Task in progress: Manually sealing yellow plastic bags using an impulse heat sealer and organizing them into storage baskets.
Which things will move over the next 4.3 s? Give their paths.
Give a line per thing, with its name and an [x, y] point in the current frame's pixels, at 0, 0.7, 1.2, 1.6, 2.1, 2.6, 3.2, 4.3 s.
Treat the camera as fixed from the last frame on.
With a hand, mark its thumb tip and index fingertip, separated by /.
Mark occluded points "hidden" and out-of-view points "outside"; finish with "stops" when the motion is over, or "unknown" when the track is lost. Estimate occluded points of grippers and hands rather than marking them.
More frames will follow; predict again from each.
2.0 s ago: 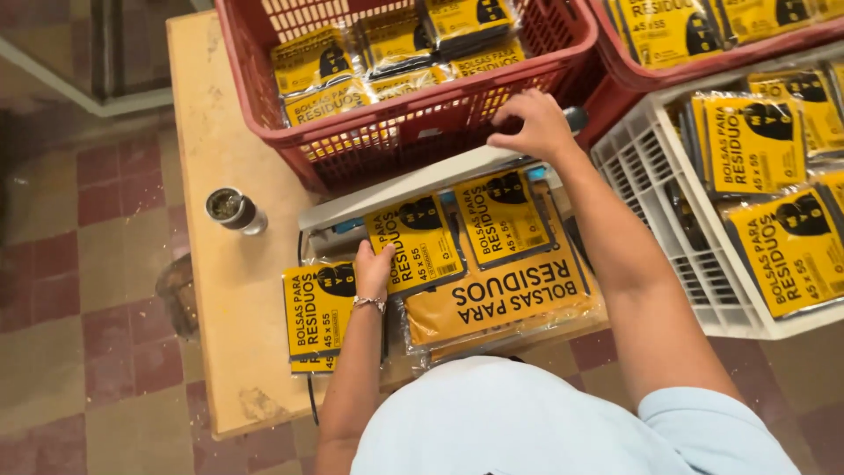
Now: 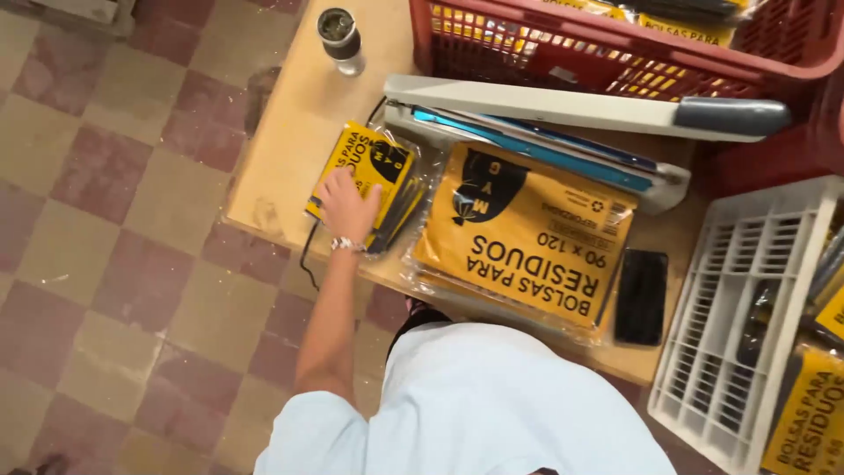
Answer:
yellow 45x55 bag packet: [365, 172] [382, 171] [535, 239] [537, 240] [543, 244] [543, 244] [558, 220] [563, 206]
yellow 45x55 bag packet: hidden [329, 209] [365, 207] [367, 210] [407, 200] [473, 213] [475, 180] [465, 180]
left hand: [378, 187]/[352, 173] [340, 151]/[336, 147] [348, 153]/[347, 155] [353, 158]/[349, 158] [376, 186]/[372, 191] [451, 180]/[447, 176] [441, 143]/[441, 144] [433, 138]/[435, 143]
right hand: [778, 285]/[782, 254] [421, 177]/[438, 146] [580, 221]/[579, 224] [592, 218]/[590, 209] [436, 228]/[457, 181] [517, 196]/[515, 193] [507, 226]/[544, 188] [507, 211]/[536, 165]

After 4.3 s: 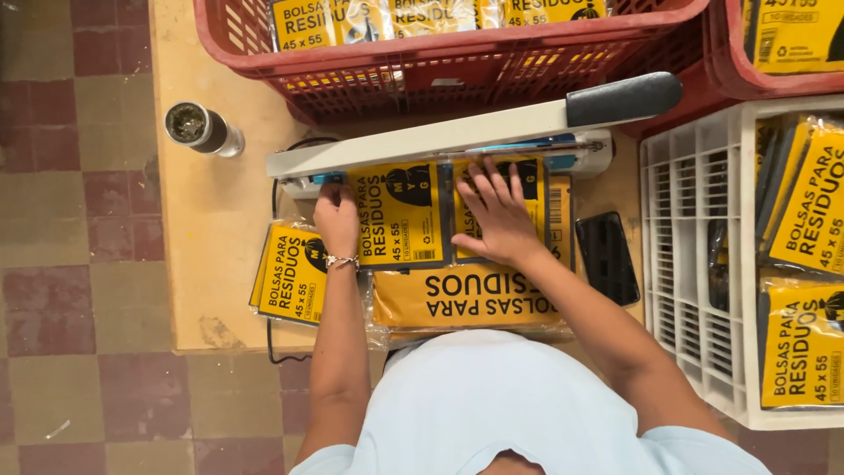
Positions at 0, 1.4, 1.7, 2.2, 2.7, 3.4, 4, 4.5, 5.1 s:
impulse heat sealer with white lever: [468, 132] [442, 151] stops
left hand: [344, 188]/[350, 191] [351, 188]/[349, 187] [348, 185]/[348, 188] [516, 268]/[513, 216] [511, 258]/[508, 209] [394, 228]/[364, 208] [375, 218]/[366, 206] [360, 209]/[363, 212] [360, 215]/[362, 210]
right hand: [447, 241]/[457, 182] [503, 123]/[522, 122] [491, 123]/[512, 114] [492, 128]/[517, 111] [495, 139]/[512, 118] [488, 138]/[514, 118] [487, 143]/[515, 122] [486, 140]/[521, 124] [482, 140]/[519, 132]

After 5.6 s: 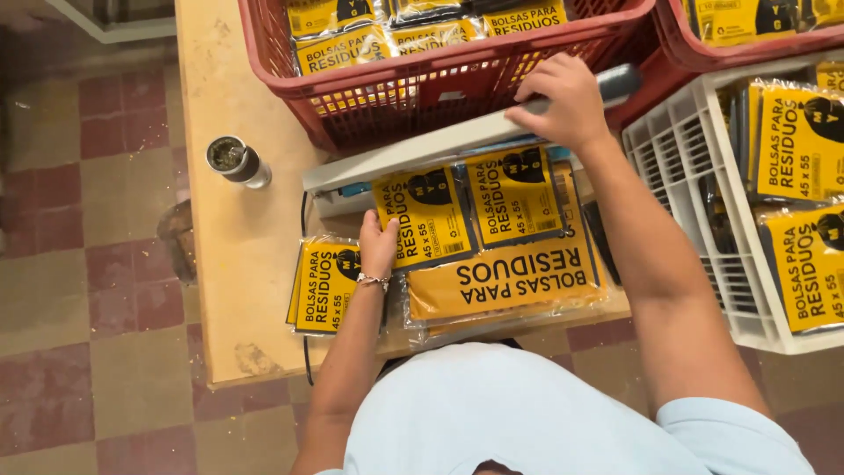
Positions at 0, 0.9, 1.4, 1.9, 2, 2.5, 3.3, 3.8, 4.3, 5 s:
impulse heat sealer with white lever: [462, 139] [481, 121] stops
yellow 45x55 bag packet: [512, 195] [574, 222] outside hidden hidden hidden hidden hidden hidden hidden
yellow 45x55 bag packet: [423, 216] [498, 219] outside hidden hidden hidden hidden hidden hidden hidden
yellow 45x55 bag packet: [330, 285] [330, 285] [330, 285] [356, 273] [356, 278] [337, 290] [470, 263] [458, 260] [434, 222] [425, 216]
yellow 45x55 bag packet: hidden hidden hidden hidden hidden hidden [507, 255] [510, 221] [514, 199] [519, 195]
left hand: [400, 223]/[389, 211] [478, 221]/[478, 218] [551, 240]/[547, 228] [335, 259]/[302, 260] [331, 253]/[297, 255] [318, 253]/[315, 256] [430, 209]/[431, 215] [412, 221]/[413, 219] [402, 217]/[394, 224] [386, 204]/[380, 205]
right hand: [504, 108]/[521, 99] [563, 245]/[556, 227] outside [649, 171]/[655, 138] [608, 188]/[615, 155] [405, 287]/[403, 246] [521, 215]/[524, 229] [545, 178]/[536, 186] [554, 147]/[554, 138] [479, 235]/[483, 187]

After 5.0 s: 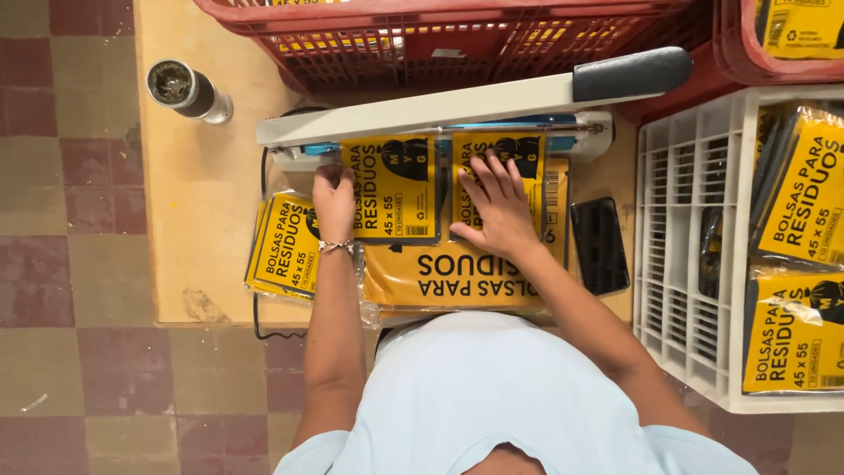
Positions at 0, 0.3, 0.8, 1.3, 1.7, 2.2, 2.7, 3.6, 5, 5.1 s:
impulse heat sealer with white lever: [468, 106] [468, 106] [468, 106] [432, 126] [431, 122] [431, 125] [426, 126] [427, 126] [449, 112] [449, 112]
yellow 45x55 bag packet: [392, 189] [390, 189] [391, 187] [387, 195] [382, 187] [372, 183] [370, 181] [377, 199] [651, 304] [713, 324]
yellow 45x55 bag packet: [498, 185] [497, 185] [497, 186] [497, 186] [497, 186] [497, 186] [497, 186] [497, 186] [585, 257] [620, 267]
left hand: [349, 169]/[344, 167] [347, 172]/[342, 169] [349, 171]/[343, 167] [360, 173]/[345, 172] [365, 184]/[344, 181] [365, 195]/[351, 188] [362, 196]/[353, 187] [362, 178]/[343, 170] [537, 230]/[538, 214] [572, 241]/[574, 225]
right hand: [444, 224]/[458, 171] [445, 227]/[459, 172] [479, 152]/[488, 127] [504, 107]/[521, 92] [502, 110]/[517, 89] [500, 109]/[520, 88] [498, 111]/[519, 92] [502, 105]/[517, 87] [626, 324]/[622, 274] [661, 354]/[669, 281]

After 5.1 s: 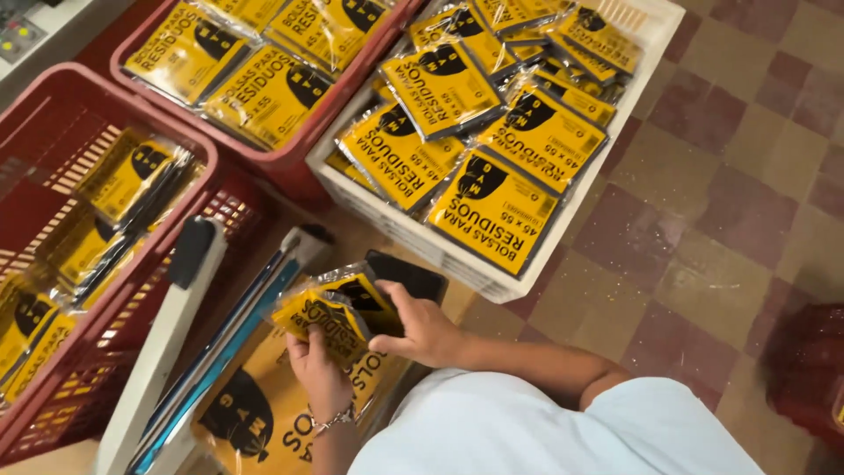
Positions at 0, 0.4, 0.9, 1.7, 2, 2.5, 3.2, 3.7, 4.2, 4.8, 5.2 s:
yellow 45x55 bag packet: [330, 317] [436, 172] hidden hidden hidden hidden hidden hidden hidden hidden hidden
yellow 45x55 bag packet: [356, 303] [445, 179] hidden hidden hidden hidden hidden hidden hidden hidden hidden
yellow 45x55 bag packet: outside outside outside outside outside outside outside [309, 402] [273, 400] [256, 399] [252, 409]
yellow 45x55 bag packet: hidden hidden hidden hidden hidden hidden outside [305, 401] [298, 344] [280, 330] [282, 332]
left hand: [313, 325]/[310, 313] [336, 308]/[321, 287] [265, 454]/[252, 451] outside outside outside outside [235, 412]/[227, 421] [203, 436]/[204, 433] [205, 433]/[194, 441] [196, 438]/[183, 443]
right hand: [370, 345]/[374, 283] [479, 169]/[490, 148] [383, 107]/[360, 100] outside outside outside outside/[191, 469] [290, 340]/[288, 347] [278, 302]/[275, 305] [265, 370]/[246, 343] [268, 392]/[242, 354]

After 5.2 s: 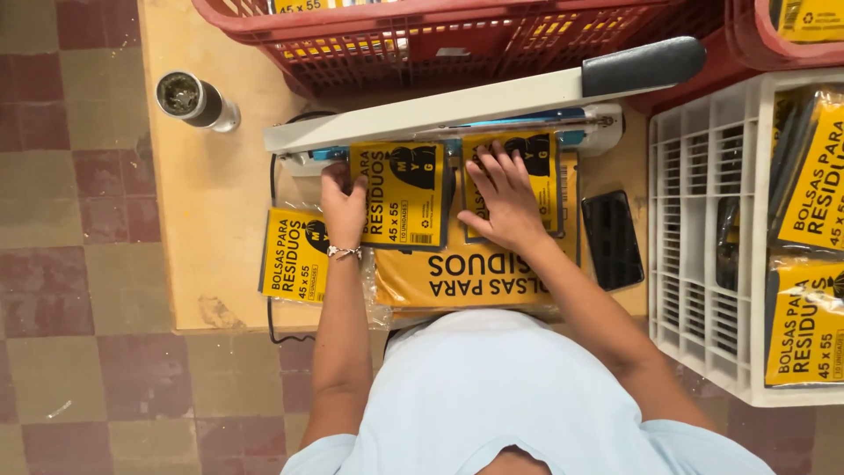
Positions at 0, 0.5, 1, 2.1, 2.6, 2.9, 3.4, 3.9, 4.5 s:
impulse heat sealer with white lever: [477, 104] [477, 104] [477, 104] [432, 129] [435, 129] [432, 127] [433, 127] [426, 127] [451, 100]
yellow 45x55 bag packet: [400, 194] [399, 193] [396, 193] [395, 198] [392, 196] [389, 194] [394, 194] [390, 196] [369, 233]
yellow 45x55 bag packet: [512, 185] [509, 184] [501, 187] [501, 187] [501, 187] [501, 187] [501, 187] [501, 187] [478, 183]
left hand: [362, 177]/[347, 168] [360, 175]/[344, 168] [359, 174]/[347, 169] [363, 188]/[350, 188] [370, 191]/[359, 188] [366, 191]/[357, 187] [369, 189]/[353, 184] [372, 201]/[345, 185] [336, 247]/[340, 244]
right hand: [453, 214]/[467, 163] [450, 207]/[462, 157] [475, 166]/[469, 141] [497, 111]/[513, 85] [497, 110]/[516, 84] [496, 115]/[511, 86] [494, 114]/[511, 83] [498, 97]/[510, 71] [492, 189]/[526, 167]

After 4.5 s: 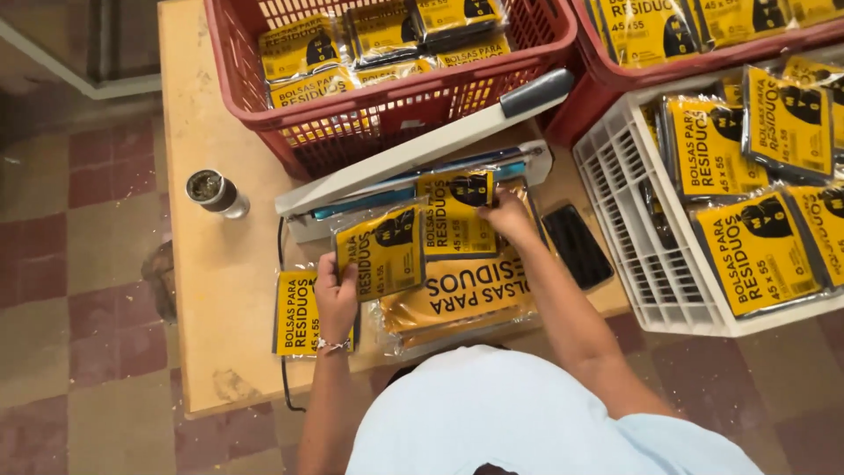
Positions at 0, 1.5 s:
yellow 45x55 bag packet: [380, 251] outside
yellow 45x55 bag packet: [458, 214] outside
right hand: [470, 217]/[493, 198] outside

